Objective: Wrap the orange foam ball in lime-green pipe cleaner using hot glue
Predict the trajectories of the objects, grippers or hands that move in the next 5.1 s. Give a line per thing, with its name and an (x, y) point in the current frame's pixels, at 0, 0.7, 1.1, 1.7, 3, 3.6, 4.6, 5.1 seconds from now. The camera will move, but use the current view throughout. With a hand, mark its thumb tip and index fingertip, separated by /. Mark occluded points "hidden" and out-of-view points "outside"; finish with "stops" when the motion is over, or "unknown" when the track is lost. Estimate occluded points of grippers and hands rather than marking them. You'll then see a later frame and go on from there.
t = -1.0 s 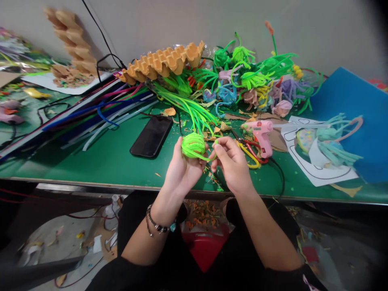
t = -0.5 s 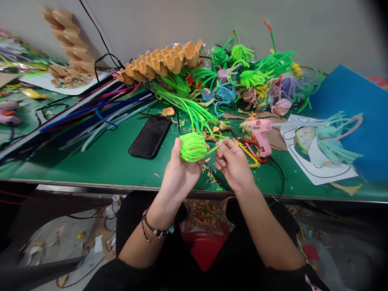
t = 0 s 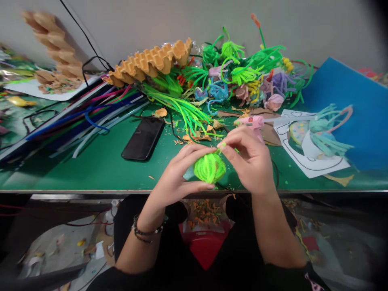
foam ball wrapped in lime-green pipe cleaner: (210, 168) (194, 159) (195, 159) (188, 147) (207, 142) (209, 143) (198, 137) (199, 132)
left hand: (216, 189)/(219, 149) (207, 175)/(201, 137) (207, 178)/(201, 137) (184, 149)/(185, 135) (209, 145)/(206, 134) (212, 145)/(211, 134) (200, 140)/(195, 127) (206, 140)/(198, 127)
right hand: (220, 146)/(220, 151) (215, 163)/(197, 157) (218, 161)/(205, 155) (230, 138)/(233, 146) (224, 140)/(218, 144) (217, 142)/(217, 139) (204, 151)/(200, 133) (223, 137)/(213, 136)

